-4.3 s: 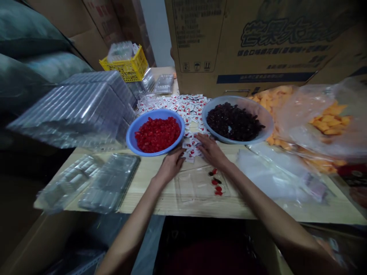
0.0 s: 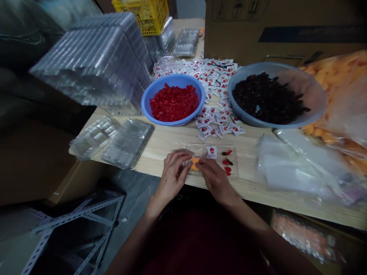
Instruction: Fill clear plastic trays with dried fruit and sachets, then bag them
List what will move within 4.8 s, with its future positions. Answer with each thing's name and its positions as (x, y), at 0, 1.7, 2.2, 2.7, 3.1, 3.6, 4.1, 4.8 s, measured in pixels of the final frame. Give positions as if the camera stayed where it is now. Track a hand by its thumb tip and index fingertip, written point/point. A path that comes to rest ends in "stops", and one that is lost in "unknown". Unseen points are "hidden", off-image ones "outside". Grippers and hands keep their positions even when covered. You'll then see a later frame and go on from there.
clear plastic tray: (212, 160) (212, 160) (212, 160) (212, 160) (212, 160) (212, 160) (212, 160) (201, 168)
orange mango-shaped piece: (194, 164) (186, 163) stops
orange mango-shaped piece: hidden outside outside (207, 146) (191, 149) (187, 153) (194, 162) (187, 162)
right hand: (204, 171)/(192, 165) outside outside (207, 142)/(208, 140) (195, 149)/(199, 148) (202, 157)/(200, 157) (201, 158)/(197, 159) (195, 162)/(190, 161)

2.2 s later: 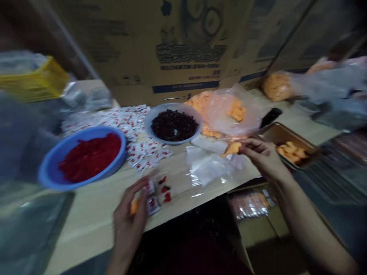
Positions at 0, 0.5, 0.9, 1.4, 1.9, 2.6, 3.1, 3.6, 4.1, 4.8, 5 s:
clear plastic tray: (152, 196) (152, 196) (152, 196) (152, 196) (152, 196) (146, 208) (135, 212) stops
orange mango-shaped piece: (232, 149) (118, 189) (110, 199) (105, 207) (122, 210) (118, 214) (106, 214) stops
clear plastic lid: (32, 233) (32, 233) (32, 233) (32, 233) (32, 233) (32, 233) (32, 233) (28, 233) (25, 236) (132, 234) (139, 213)
left hand: (149, 193)/(149, 182) (106, 194)/(108, 187) (118, 202)/(120, 194) (113, 206)/(119, 199) (127, 197)/(138, 189) (121, 214)/(123, 212) (105, 219)/(113, 210) (40, 237)/(41, 240) (32, 234)/(36, 238) outside/(72, 266) (84, 240)/(78, 228)
right hand: (241, 149)/(239, 144) (130, 182)/(132, 180) (125, 194)/(131, 190) (137, 197)/(135, 199) (138, 198)/(134, 202) (135, 207)/(130, 208) (143, 199)/(130, 194) (146, 227)/(137, 207) (143, 226)/(133, 207) (148, 217)/(155, 192) (157, 205)/(162, 184)

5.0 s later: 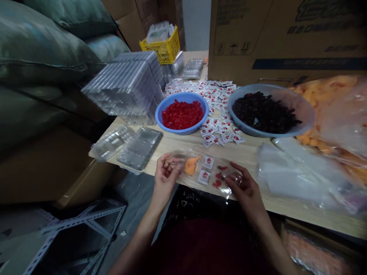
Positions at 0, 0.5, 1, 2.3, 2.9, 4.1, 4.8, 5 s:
clear plastic tray: (206, 170) (203, 164) (202, 166) (226, 195) (205, 177) (237, 164) (242, 181) (246, 180)
white and red sachet: (208, 162) (208, 162) (208, 162) (246, 181) (216, 166) (257, 163) (251, 179) (257, 176)
white and red sachet: (204, 176) (204, 176) (204, 176) (243, 202) (217, 184) (256, 177) (258, 197) (261, 198)
orange mango-shaped piece: (190, 169) (190, 169) (190, 169) (222, 198) (200, 188) (241, 185) (239, 203) (246, 202)
orange mango-shaped piece: (193, 161) (193, 161) (193, 161) (215, 183) (194, 175) (227, 168) (229, 182) (235, 180)
clear plastic lid: (204, 173) (203, 164) (201, 166) (228, 195) (206, 177) (239, 165) (243, 182) (247, 181)
clear plastic bag: hidden hidden hidden hidden (294, 169) (281, 169) (268, 172) (260, 173)
left hand: (177, 165)/(172, 156) (179, 161)/(181, 153) (189, 153)/(192, 145) (214, 193)/(213, 185) (200, 185)/(197, 173) (231, 171)/(227, 162) (241, 187)/(237, 182) (246, 185)/(243, 181)
right hand: (227, 177)/(231, 162) (220, 162)/(222, 152) (216, 161)/(217, 155) (252, 198)/(244, 200) (272, 170)/(271, 173) (270, 170)/(271, 173) (263, 172)/(263, 176) (258, 177)/(258, 182)

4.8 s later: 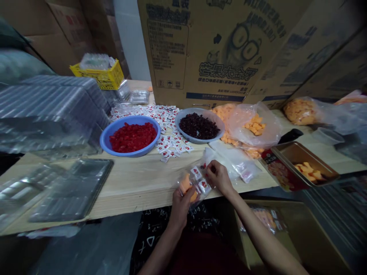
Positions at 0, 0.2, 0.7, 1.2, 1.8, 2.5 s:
clear plastic tray: (197, 181) (200, 179) (208, 177) (218, 170) (219, 166) (229, 170)
orange mango-shaped piece: (193, 196) (196, 194) (205, 190) (216, 179) hidden hidden
orange mango-shaped piece: (185, 183) (188, 181) (198, 178) (212, 170) (211, 167) (222, 170)
clear plastic lid: (197, 181) (200, 179) (208, 177) (218, 170) (219, 166) (229, 170)
clear plastic bag: (211, 168) (207, 171) (212, 171) (220, 168) (220, 165) (229, 170)
left hand: (197, 186)/(194, 184) (200, 183)/(198, 181) (210, 179)/(208, 178) (213, 179)/(214, 180) (212, 179)/(210, 179) (216, 178)/(209, 171)
right hand: (209, 169)/(210, 172) (206, 174)/(207, 178) (214, 180)/(212, 185) (221, 174)/(220, 178) (217, 175)/(214, 179) (227, 195)/(222, 179)

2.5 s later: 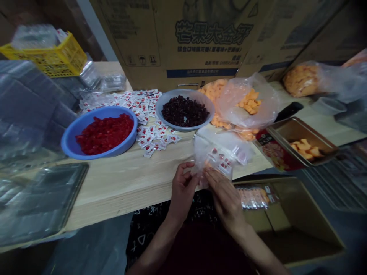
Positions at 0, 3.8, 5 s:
left hand: (201, 174)/(194, 166) outside outside

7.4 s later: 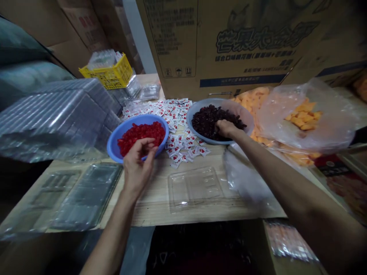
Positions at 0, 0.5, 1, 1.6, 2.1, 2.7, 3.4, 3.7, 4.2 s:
red dried fruit piece: hidden hidden hidden hidden (191, 172) (206, 184) stops
dark dried fruit piece: hidden hidden hidden hidden (225, 130) (209, 185) stops
left hand: (156, 151)/(155, 143) (208, 175)/(209, 179) (148, 146)/(147, 142) (144, 146)/(145, 143) (198, 177)/(199, 171) (153, 142)/(151, 138) (150, 149)/(151, 148) (143, 143)/(145, 144) (147, 149)/(149, 150)
right hand: (212, 122)/(214, 122) (214, 174)/(213, 175) (208, 173)/(208, 177) (224, 133)/(222, 133) (224, 135)/(224, 133) (223, 186)/(216, 182) (208, 216)/(199, 214) (219, 216)/(211, 209) (222, 214)/(214, 206)

